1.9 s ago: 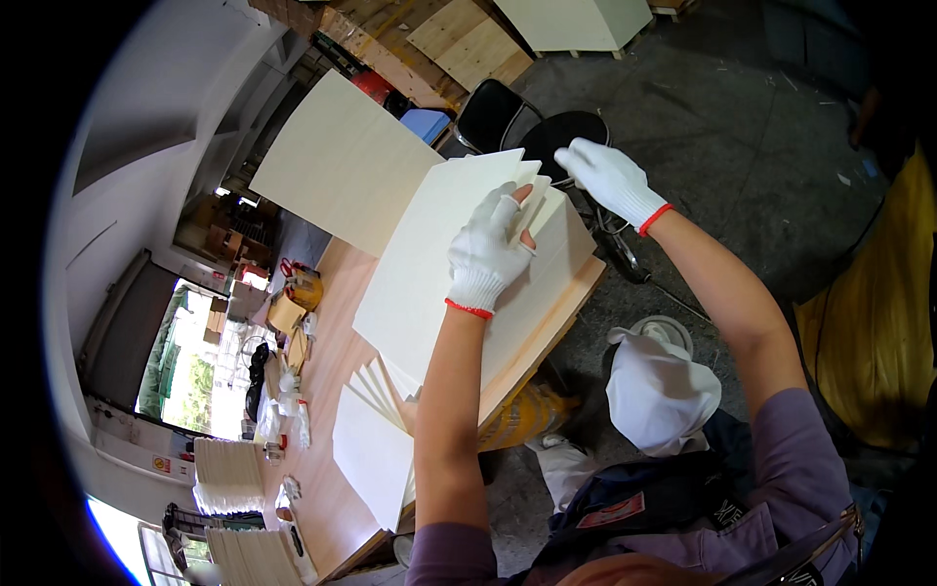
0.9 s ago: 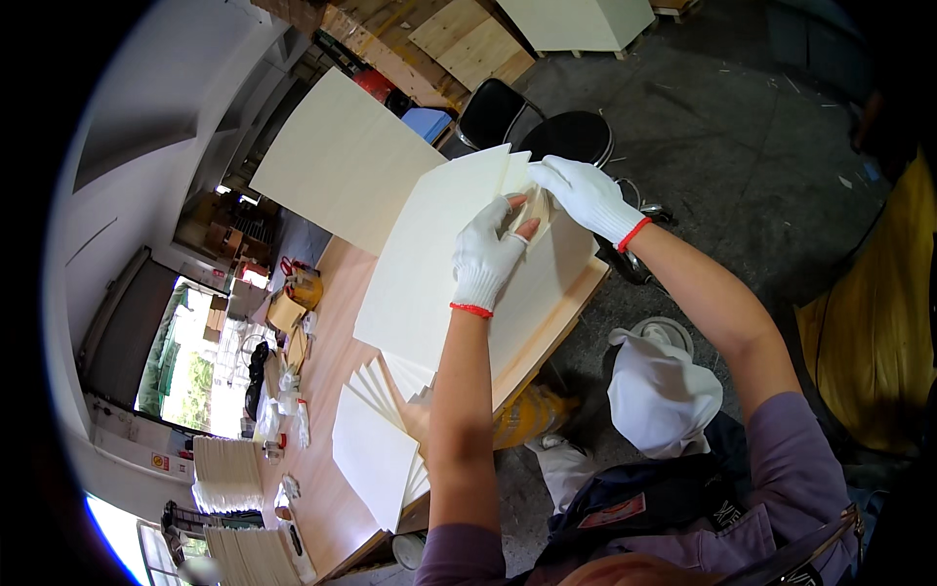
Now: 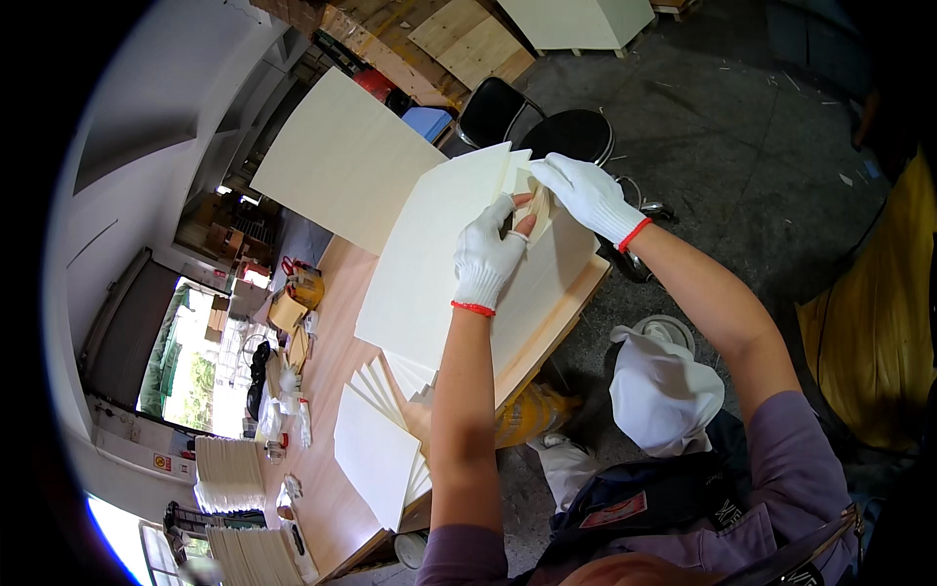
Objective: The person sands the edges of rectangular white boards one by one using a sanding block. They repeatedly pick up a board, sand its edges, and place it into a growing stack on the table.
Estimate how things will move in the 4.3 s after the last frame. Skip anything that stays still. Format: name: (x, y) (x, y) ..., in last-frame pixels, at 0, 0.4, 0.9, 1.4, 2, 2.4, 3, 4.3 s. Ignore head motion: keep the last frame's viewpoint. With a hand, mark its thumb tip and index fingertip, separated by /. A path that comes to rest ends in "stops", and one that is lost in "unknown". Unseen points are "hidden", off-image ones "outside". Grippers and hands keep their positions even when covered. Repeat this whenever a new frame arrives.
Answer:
bundle of cream paper sheets: (435, 258) (437, 256) (433, 258) (437, 255) (464, 268) (523, 312) (328, 425) (366, 451)
left hand: (530, 219)/(524, 200) (531, 219)/(527, 195) (519, 213)/(522, 190) (529, 228)/(516, 188) (457, 395)/(485, 369) (496, 406)/(501, 385) (376, 493)/(368, 484) (280, 274)/(256, 266)
right hand: (539, 168)/(540, 171) (539, 169)/(543, 172) (535, 172)/(545, 176) (529, 173)/(529, 204) (560, 223)/(556, 228) (684, 252)/(673, 256) (525, 367)/(512, 355) (491, 556)/(490, 549)

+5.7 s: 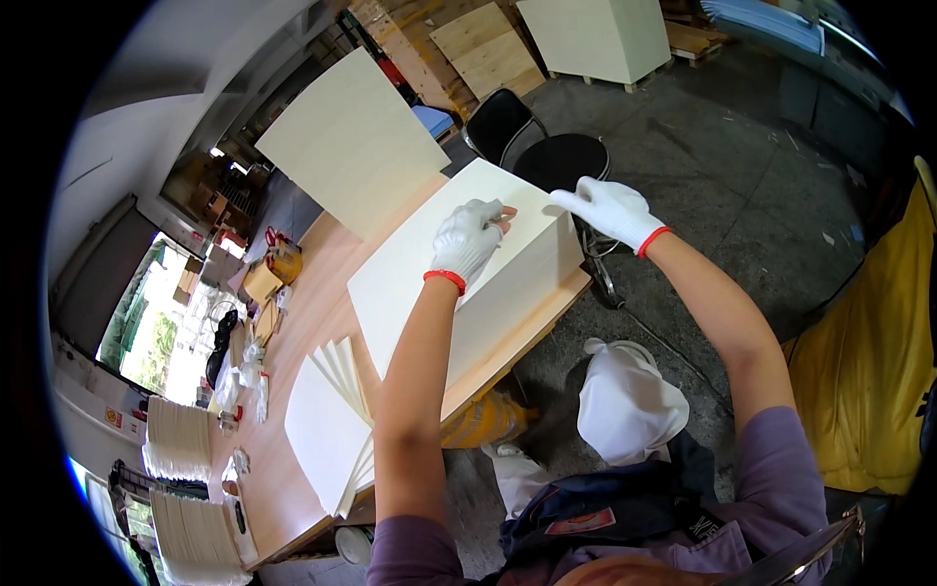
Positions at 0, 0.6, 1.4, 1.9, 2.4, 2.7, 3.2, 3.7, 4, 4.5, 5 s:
left hand: (503, 226)/(506, 218) (513, 225)/(518, 209) (512, 223)/(514, 205) (513, 223)/(514, 201) (522, 234)/(515, 215) (512, 225)/(514, 207) (522, 239)/(521, 211) (517, 226)/(520, 196) (519, 215)/(518, 190) (517, 229)/(517, 207) (522, 231)/(522, 209)
right hand: (558, 200)/(587, 205) (527, 177)/(545, 197) (535, 175)/(547, 194) (537, 176)/(551, 196) (538, 176)/(547, 195) (537, 176)/(548, 196) (535, 179)/(549, 197) (547, 213)/(569, 209) (533, 199)/(549, 191) (539, 179)/(541, 191) (539, 180)/(539, 183)

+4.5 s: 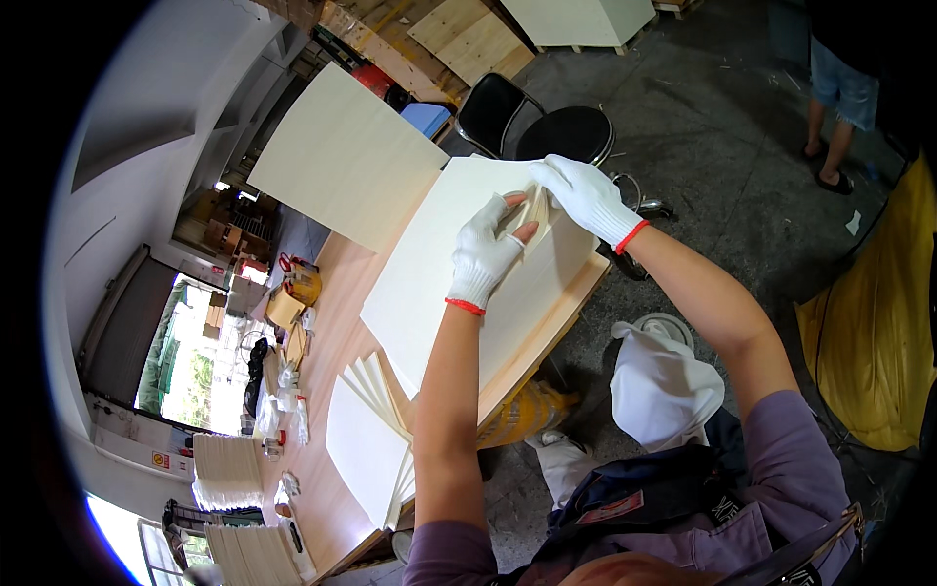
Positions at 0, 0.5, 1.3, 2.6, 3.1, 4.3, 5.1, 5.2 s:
right hand: (536, 167)/(541, 178) (536, 168)/(539, 170) (537, 168)/(548, 176) (536, 196)/(555, 183) (537, 169)/(551, 179) stops

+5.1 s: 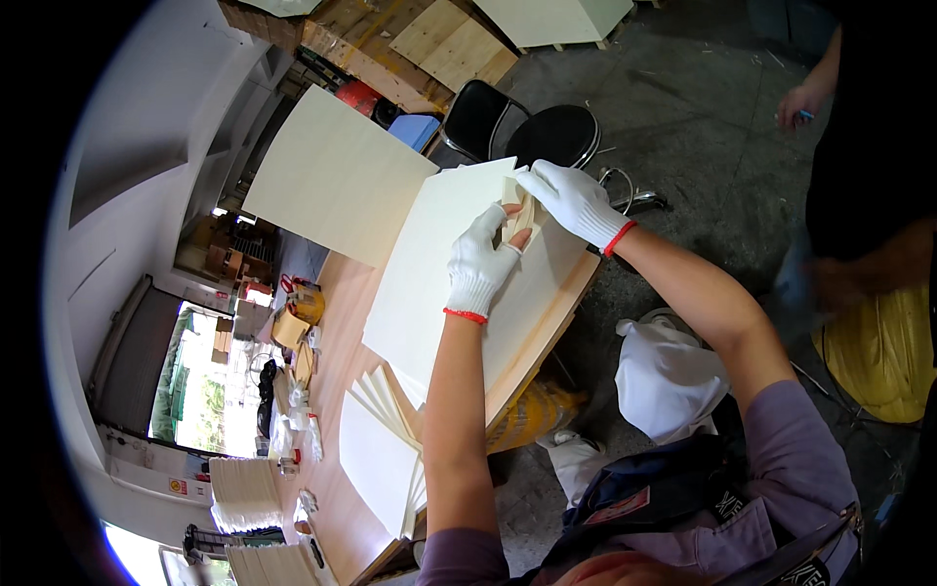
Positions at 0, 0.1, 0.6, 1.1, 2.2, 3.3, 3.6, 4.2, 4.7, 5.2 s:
bundle of cream paper sheets: (432, 271) (433, 271) (432, 270) (433, 269) (429, 269) (434, 267) (434, 267) (436, 265) (437, 276) (464, 302)
left hand: (522, 230)/(515, 208) (523, 232)/(515, 208) (504, 223)/(514, 203) (520, 232)/(515, 211) (514, 222)/(510, 202) (522, 228)/(518, 210) (522, 229)/(517, 210) (529, 230)/(518, 210) (515, 275)/(497, 252) (441, 411)/(473, 377)
right hand: (523, 175)/(540, 183) (522, 176)/(541, 185) (541, 200)/(555, 189) (524, 179)/(543, 191) (518, 191)/(528, 188) (526, 180)/(537, 184) (526, 179)/(536, 184) (527, 179)/(539, 185) (502, 222)/(500, 230) (577, 225)/(577, 231)

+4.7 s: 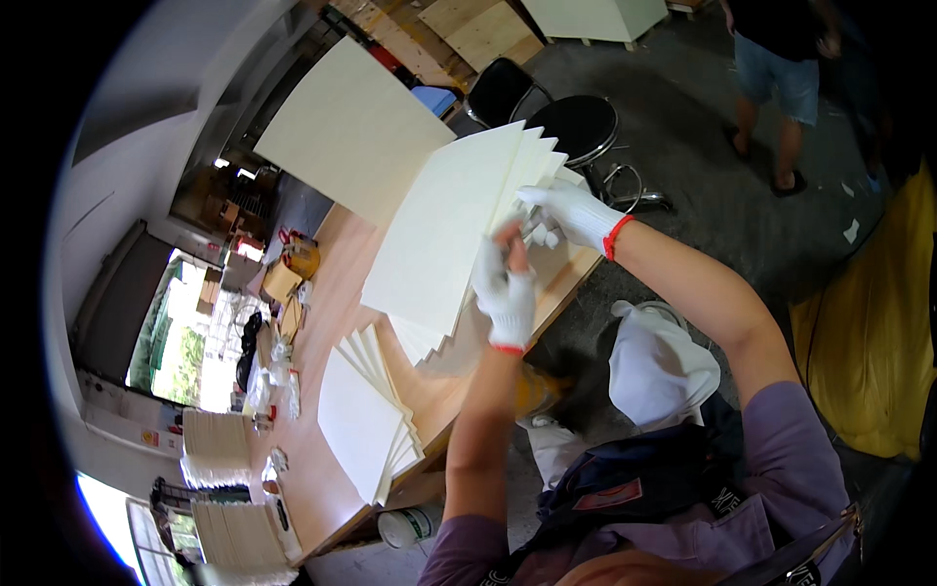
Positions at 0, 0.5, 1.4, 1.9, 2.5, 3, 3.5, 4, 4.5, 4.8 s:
bundle of cream paper sheets: (448, 234) (473, 263) (300, 413) (353, 421) stops
left hand: (528, 242)/(513, 218) (432, 374)/(468, 342) (350, 468)/(350, 456) (369, 447)/(375, 440) (430, 462)/(413, 445) (509, 202)/(511, 192) (525, 199)/(530, 184) (537, 208)/(529, 181) stops
right hand: (521, 189)/(517, 198) (595, 202)/(593, 208) (466, 379)/(457, 378) (566, 352)/(553, 356) (628, 286)/(614, 293) (563, 176)/(592, 174) (535, 154)/(563, 172) unknown

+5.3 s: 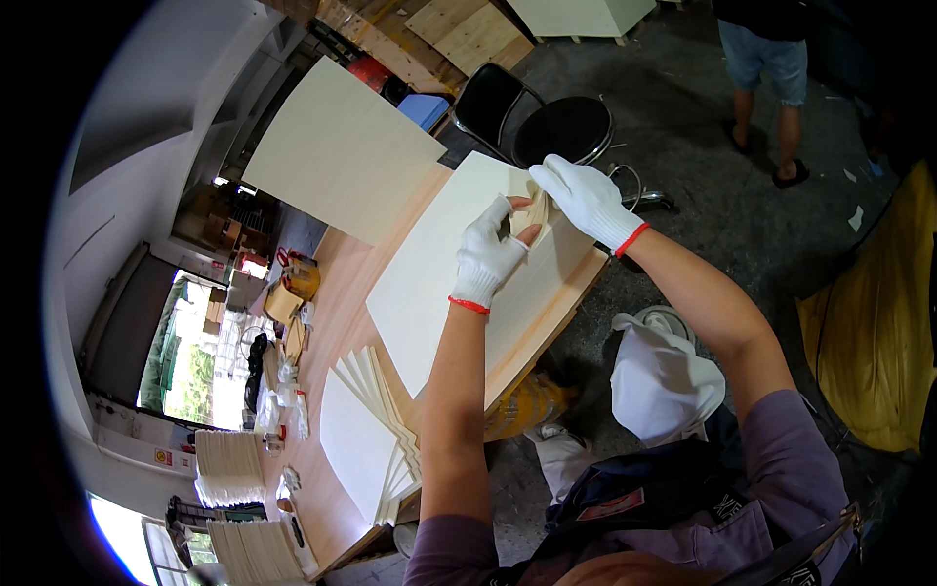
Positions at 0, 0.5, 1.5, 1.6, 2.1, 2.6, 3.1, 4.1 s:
right hand: (536, 172)/(550, 179) (536, 171)/(552, 181) (553, 203)/(579, 197) (556, 202)/(579, 193) (531, 175)/(549, 187) (541, 170)/(552, 183) (539, 171)/(546, 177) (539, 170)/(555, 181)

